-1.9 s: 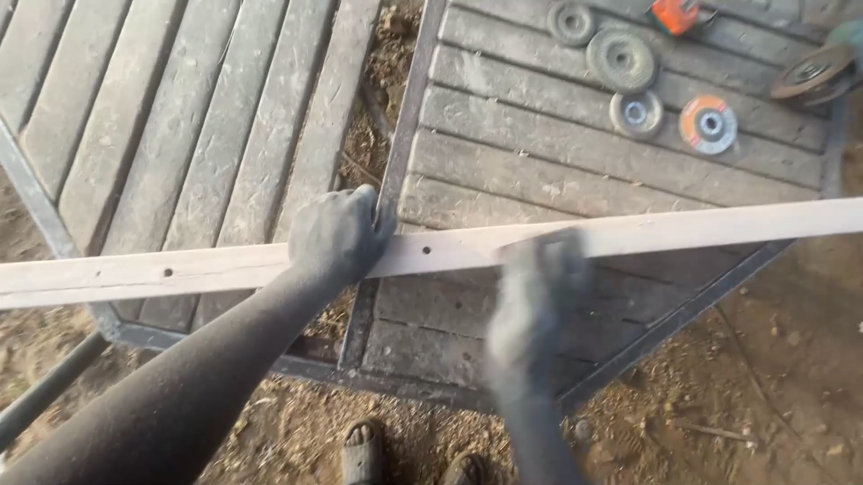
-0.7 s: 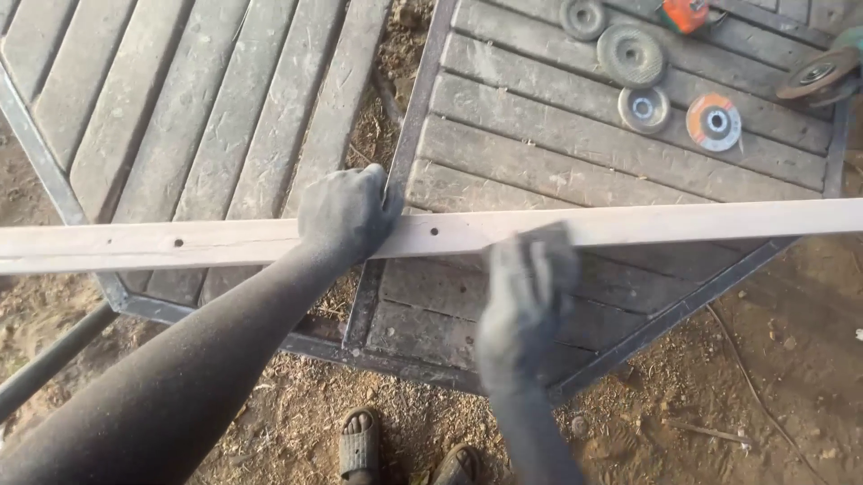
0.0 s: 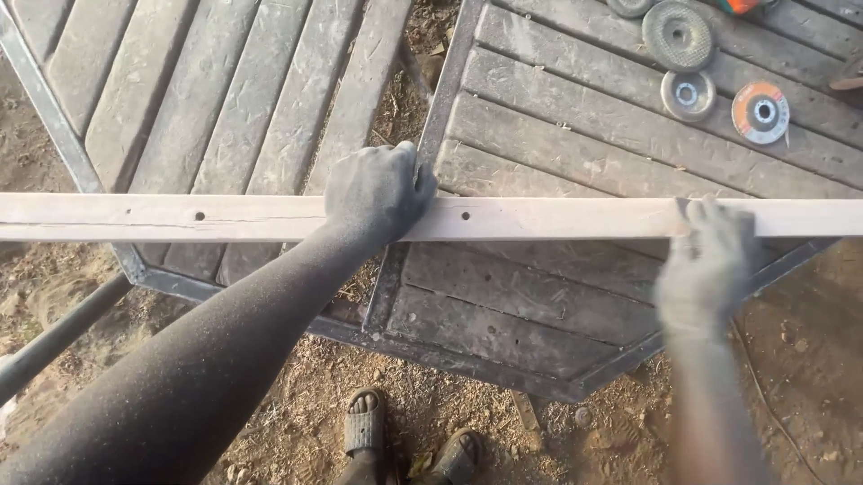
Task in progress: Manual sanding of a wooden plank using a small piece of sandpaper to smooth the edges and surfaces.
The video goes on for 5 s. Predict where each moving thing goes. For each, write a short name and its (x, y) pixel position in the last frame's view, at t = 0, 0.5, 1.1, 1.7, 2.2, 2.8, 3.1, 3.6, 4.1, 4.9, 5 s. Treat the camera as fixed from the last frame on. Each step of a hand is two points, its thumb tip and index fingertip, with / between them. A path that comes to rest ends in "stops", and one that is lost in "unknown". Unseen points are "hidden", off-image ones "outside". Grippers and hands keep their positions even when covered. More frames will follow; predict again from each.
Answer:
long pale wooden plank: (510, 218) (512, 218) (514, 217) (512, 218) (511, 220) (573, 226) (498, 224) (509, 223) (510, 219) (505, 221) (506, 225)
small dark sandpaper piece: (712, 216) (737, 217) (677, 219) (748, 232) (727, 222) (530, 237) (566, 241) (683, 229) (671, 231) (719, 234) (730, 230)
left hand: (420, 161)/(402, 192) (424, 173)/(401, 183) (419, 171)/(397, 182) (388, 162)/(371, 183) (381, 161)/(369, 179) (383, 161)/(376, 184) (379, 166)/(373, 188) (384, 167)/(374, 188) (385, 159)/(375, 185) (381, 163)/(372, 186) (378, 165)/(372, 185)
right hand: (658, 223)/(665, 201) (673, 225)/(673, 199) (616, 234)/(622, 213) (671, 227)/(681, 212) (638, 219)/(645, 203) (525, 240)/(533, 229) (554, 248)/(559, 233) (622, 235)/(621, 234) (623, 271)/(616, 247) (663, 256)/(698, 223) (677, 250)/(695, 228)

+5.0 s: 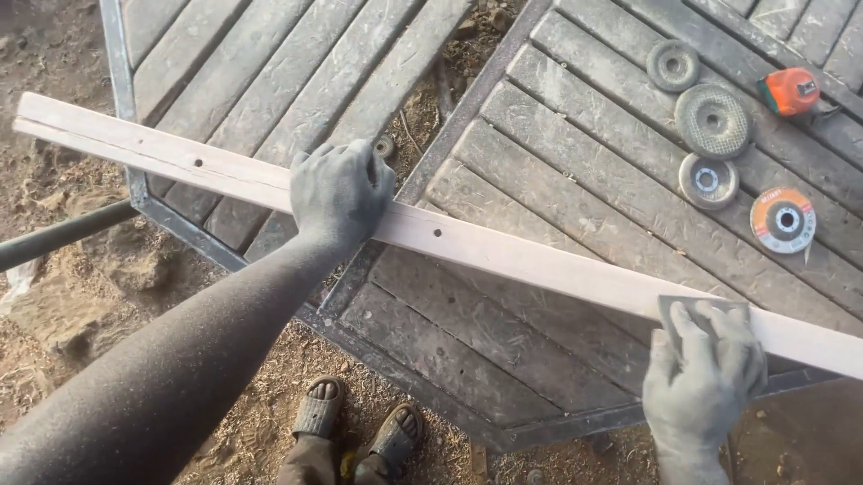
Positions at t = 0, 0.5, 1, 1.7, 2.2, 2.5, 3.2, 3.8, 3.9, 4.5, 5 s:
long pale wooden plank: (483, 251) (439, 237) (483, 246) (489, 249) (487, 248) (478, 248) (484, 243) (484, 244) stops
small dark sandpaper piece: (701, 321) (495, 261) (559, 267) (626, 297) (848, 362) (722, 338) (804, 351) (608, 310) (615, 314) (699, 338) (664, 327)
right hand: (643, 325)/(668, 308) (442, 287)/(459, 256) (539, 265)/(546, 253) (617, 288)/(603, 301) (803, 365)/(819, 345) (665, 360)/(682, 327) (759, 363)/(777, 331) (558, 328)/(591, 291) (587, 326)/(597, 292) (672, 327)/(688, 314) (639, 320)/(644, 306)

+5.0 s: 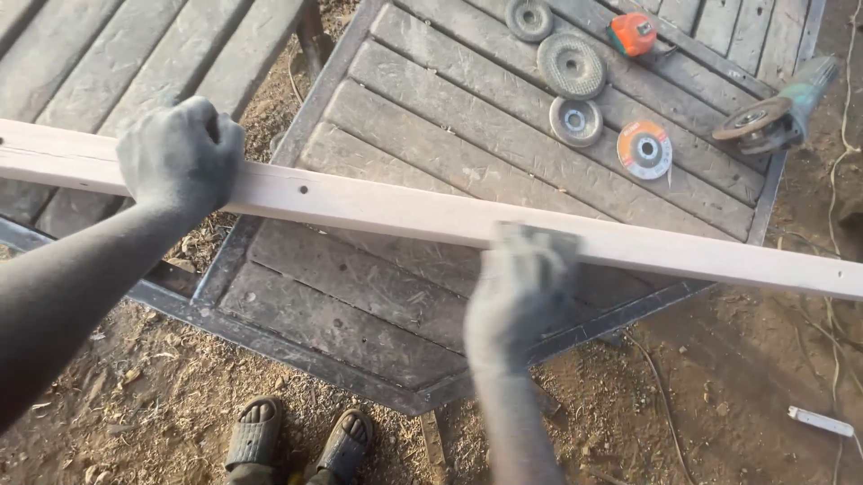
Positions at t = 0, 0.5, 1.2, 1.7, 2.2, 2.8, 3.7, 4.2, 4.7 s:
long pale wooden plank: (375, 205) (365, 202) (452, 212) (513, 203) (511, 199) (529, 212) (520, 219) (538, 221) (541, 223)
small dark sandpaper piece: (537, 248) (465, 223) (530, 214) (591, 200) (567, 196) (388, 228) (380, 251) (489, 260) (428, 245)
left hand: (217, 117)/(217, 146) (218, 120)/(222, 144) (385, 251)/(363, 203) (209, 213)/(174, 245) (167, 239)/(132, 262) (148, 206)/(121, 214) (151, 192)/(124, 221) (144, 197)/(123, 226) (141, 197)/(119, 225)
right hand: (515, 247)/(515, 231) (434, 235)/(441, 208) (515, 228)/(493, 201) (541, 196)/(549, 171) (507, 205)/(509, 179) (378, 221)/(386, 195) (385, 239)/(452, 228) (461, 279)/(470, 242) (401, 272)/(388, 240)

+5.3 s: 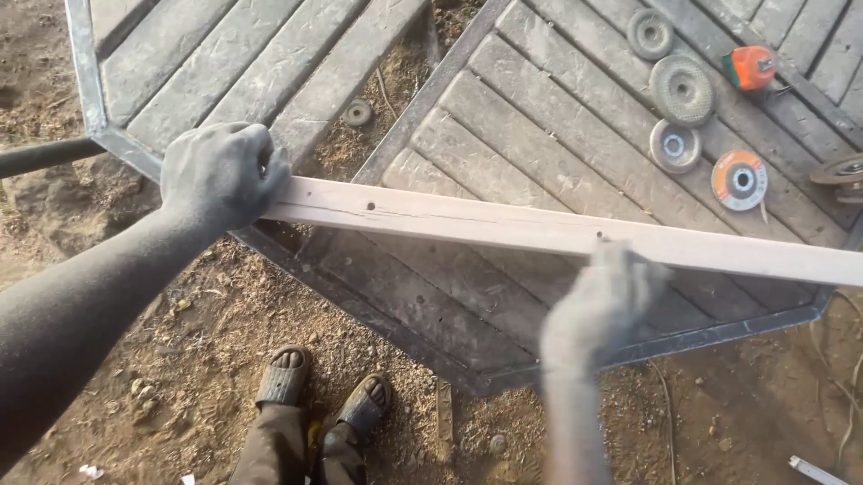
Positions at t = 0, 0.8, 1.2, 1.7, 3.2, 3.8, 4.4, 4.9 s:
long pale wooden plank: (642, 240) (638, 240) (626, 240) (622, 234) (640, 238) (636, 242) (630, 240) (637, 239)
small dark sandpaper piece: (628, 267) (520, 263) (679, 263) (667, 254) (724, 252) (734, 241) (677, 249) (553, 252)
right hand: (592, 250)/(603, 219) (524, 246)/(510, 292) (655, 263)/(660, 286) (676, 254)/(683, 260) (729, 298)/(701, 275) (754, 236)/(816, 224) (677, 293)/(688, 235) (537, 281)/(559, 227)

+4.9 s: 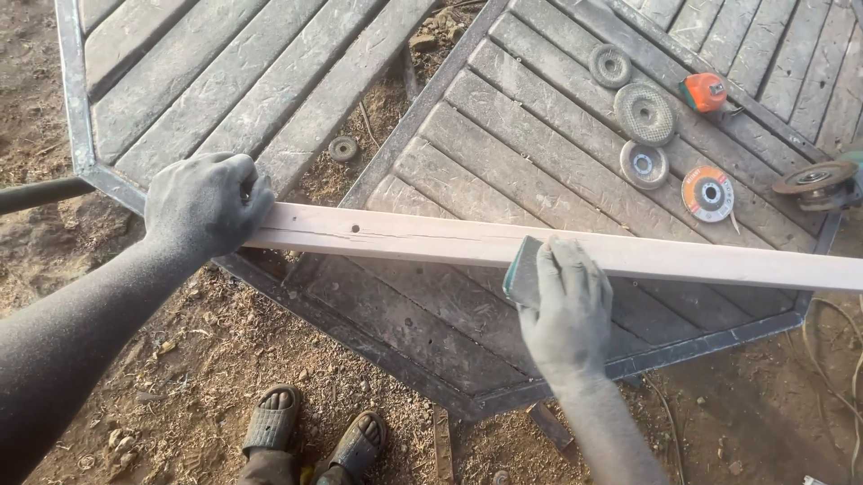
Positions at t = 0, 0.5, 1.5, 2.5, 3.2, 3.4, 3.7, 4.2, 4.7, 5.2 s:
long pale wooden plank: (615, 255) (614, 256) (582, 249) (511, 238) (563, 235) (510, 231) (475, 228) (503, 233) (522, 223) (526, 223)
small dark sandpaper piece: (537, 272) (417, 265) (543, 259) (374, 227) (388, 231) (555, 230) (541, 239) (358, 221) (512, 238) (525, 244)
left hand: (264, 187)/(239, 200) (265, 181)/(238, 205) (258, 165)/(239, 187) (234, 245)/(217, 193) (237, 244)/(229, 202) (233, 244)/(227, 201) (224, 241)/(222, 204) (236, 249)/(226, 198) (231, 245)/(226, 202) (231, 242)/(222, 199)
right hand: (523, 303)/(540, 247) (411, 268)/(402, 231) (535, 275)/(536, 237) (350, 236)/(355, 211) (373, 254)/(372, 210) (536, 239)/(545, 222) (521, 246)/(538, 234) (321, 231)/(320, 207) (487, 245)/(471, 234) (525, 249)/(534, 239)

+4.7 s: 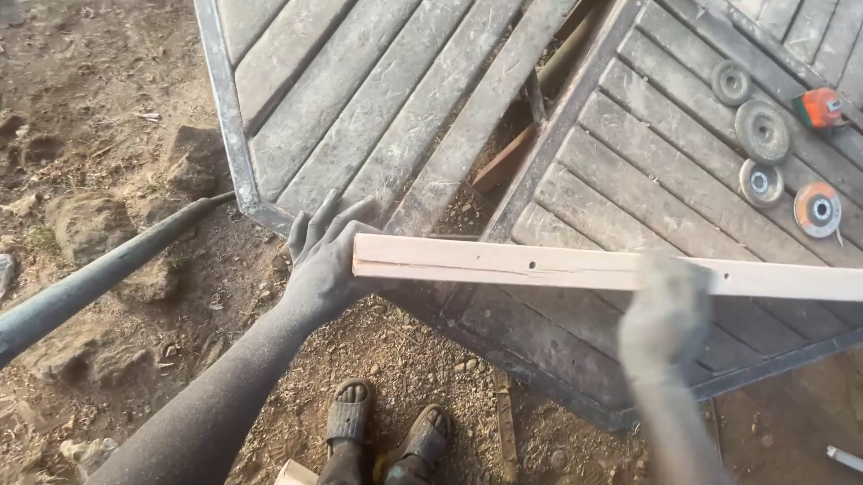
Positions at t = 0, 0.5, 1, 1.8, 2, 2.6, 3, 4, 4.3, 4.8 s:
long pale wooden plank: (731, 279) (738, 280) (723, 285) (615, 277) (621, 255) (664, 232) (637, 232) (619, 217) (500, 200) (623, 224)
small dark sandpaper piece: (674, 275) (684, 279) (458, 274) (615, 223) (632, 213) (749, 208) (710, 228) (687, 202) (538, 182) (707, 219)
left hand: (403, 285)/(387, 240) (402, 282)/(385, 238) (405, 287)/(382, 243) (405, 278)/(378, 231) (404, 238)/(383, 189) (394, 188)/(358, 178) (383, 210)/(351, 186) (383, 203)/(370, 191) (410, 198)/(369, 190) (402, 211)/(348, 191)
right hand: (647, 281)/(622, 266) (689, 286)/(688, 273) (432, 276)/(437, 247) (609, 228)/(611, 199) (637, 224)/(620, 208) (757, 191)/(736, 180) (703, 197)/(703, 187) (562, 168)/(576, 166) (538, 152)/(547, 139) (693, 226)/(677, 180)

